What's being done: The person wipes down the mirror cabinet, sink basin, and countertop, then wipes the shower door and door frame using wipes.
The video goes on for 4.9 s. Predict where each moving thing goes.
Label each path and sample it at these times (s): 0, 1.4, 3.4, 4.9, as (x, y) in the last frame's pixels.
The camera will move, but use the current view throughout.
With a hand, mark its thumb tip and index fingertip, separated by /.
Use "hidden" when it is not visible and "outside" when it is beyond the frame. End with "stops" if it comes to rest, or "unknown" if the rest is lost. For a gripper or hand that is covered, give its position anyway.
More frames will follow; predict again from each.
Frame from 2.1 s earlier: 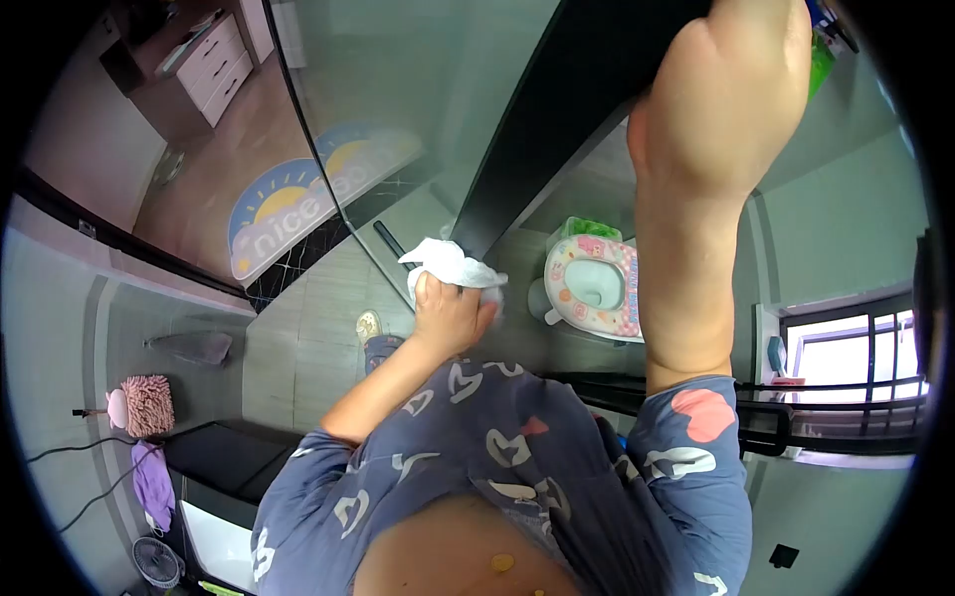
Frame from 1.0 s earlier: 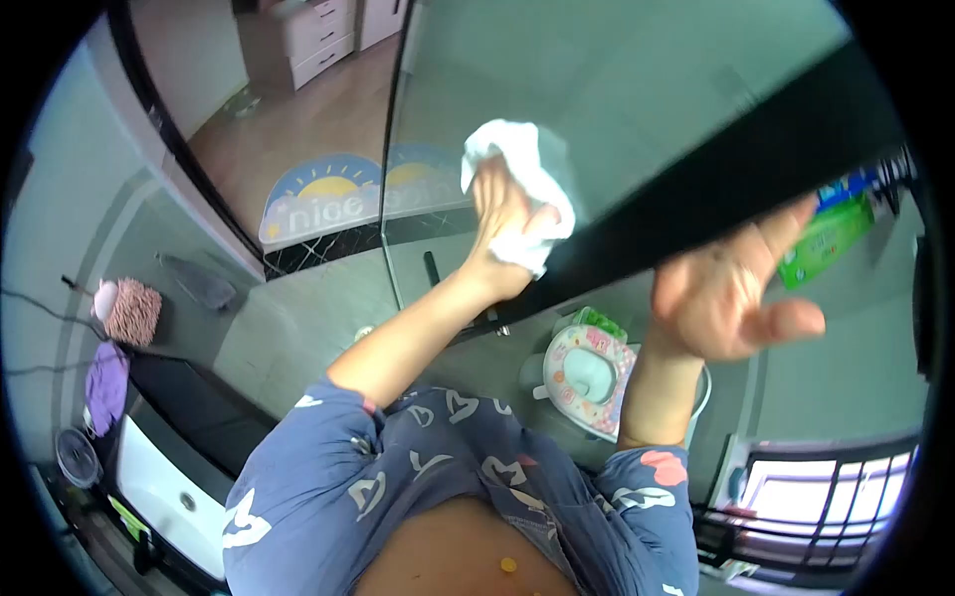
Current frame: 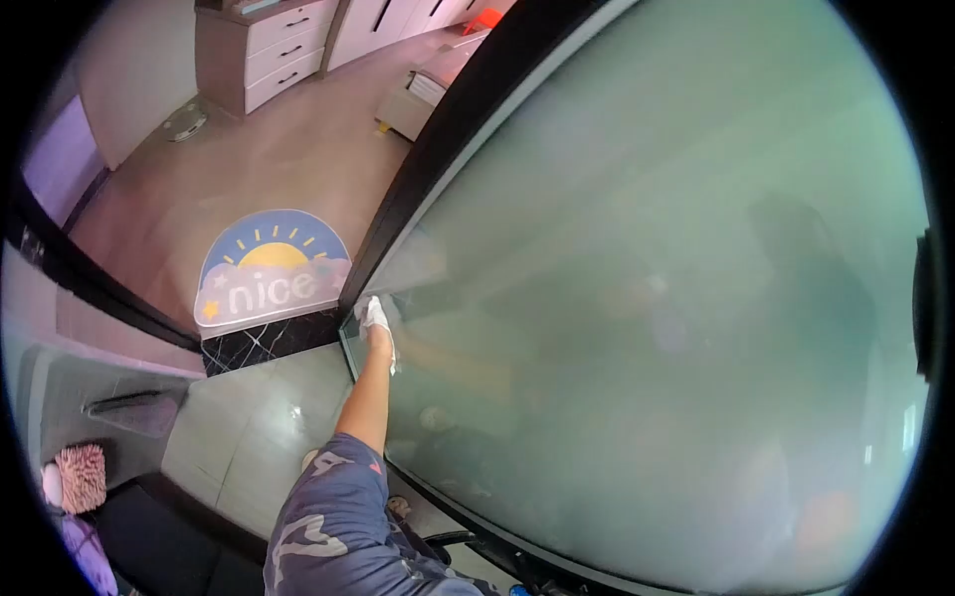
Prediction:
white cleaning wipe: (376, 317) (343, 315) (353, 353) (356, 327)
frosted glass door with black frame: (627, 313) (483, 356) (531, 378) (521, 355)
left hand: (374, 295)/(377, 297) (343, 309)/(343, 301) (349, 349)/(350, 341) (370, 345)/(363, 328)
right hand: outside/(786, 585) (584, 477)/(593, 456) (630, 547)/(628, 533) (615, 525)/(617, 513)

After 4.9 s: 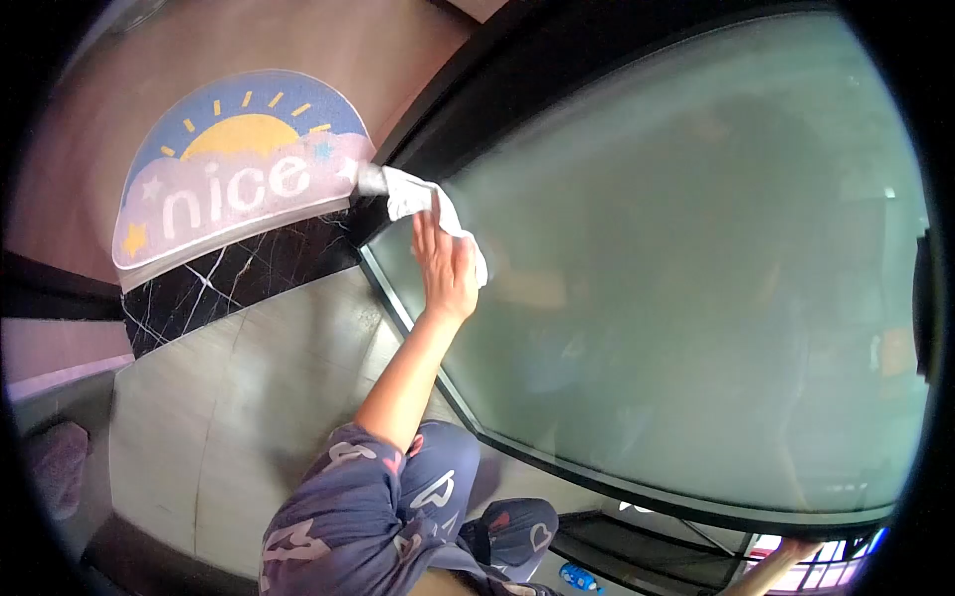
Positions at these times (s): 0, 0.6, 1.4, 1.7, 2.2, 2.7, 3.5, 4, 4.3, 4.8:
white cleaning wipe: (430, 210) (449, 231) (452, 230) (636, 440) (887, 331) (794, 485) (832, 528) hidden (861, 520) (742, 505)
frosted glass door with black frame: (671, 283) (651, 288) (699, 273) (724, 277) (830, 390) (875, 467) hidden hidden hidden (886, 478)
left hand: (468, 254)/(449, 212) (482, 266)/(453, 227) (508, 278)/(461, 243) (612, 475)/(637, 425) (830, 406)/(878, 344) (765, 500)/(817, 476) (803, 540)/(842, 525) unknown
right hand: (826, 522)/(824, 506) (837, 510)/(835, 495) (839, 519)/(839, 499) (840, 519)/(840, 497) (847, 542)/(852, 521) (845, 532)/(849, 520) (837, 541)/(852, 517) (842, 533)/(856, 503) (842, 528)/(855, 495) (843, 527)/(854, 491)

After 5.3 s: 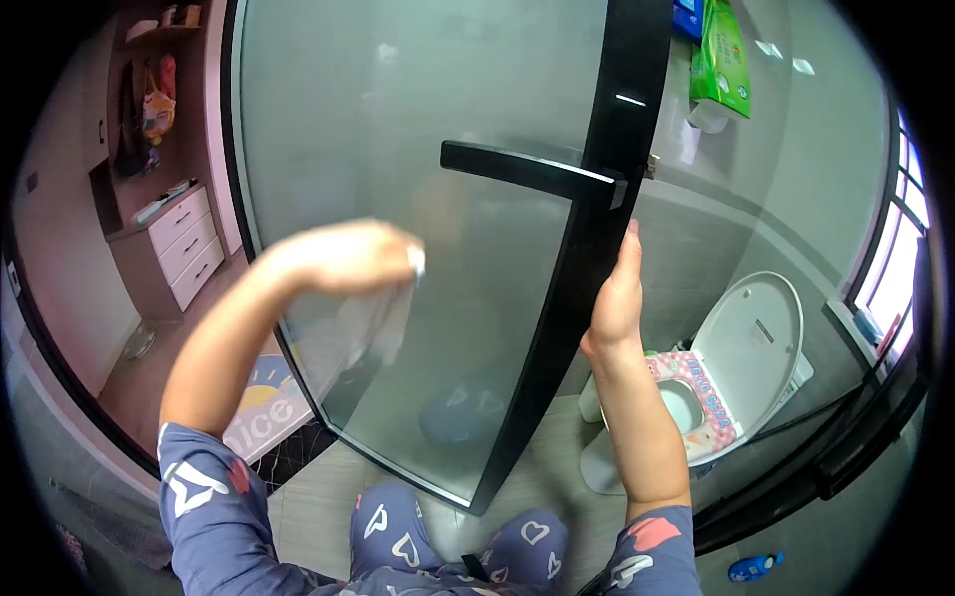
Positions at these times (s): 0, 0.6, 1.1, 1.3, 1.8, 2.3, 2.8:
white cleaning wipe: (391, 302) (472, 300) (480, 128) (543, 288) (668, 92) (666, 204) (616, 275)
frosted glass door with black frame: (418, 201) (410, 207) (430, 187) (439, 185) (463, 199) (463, 233) (493, 242)
left hand: (411, 267)/(399, 274) (469, 248)/(469, 248) (501, 188)/(497, 143) (514, 315)/(536, 299) (641, 152)/(666, 138) (618, 206)/(647, 198) (592, 325)/(618, 296)
right hand: (633, 226)/(587, 199) (633, 231)/(589, 212) (633, 219)/(594, 198) (633, 221)/(584, 211) (633, 222)/(576, 219) (628, 226)/(576, 231) (673, 253)/(593, 236)

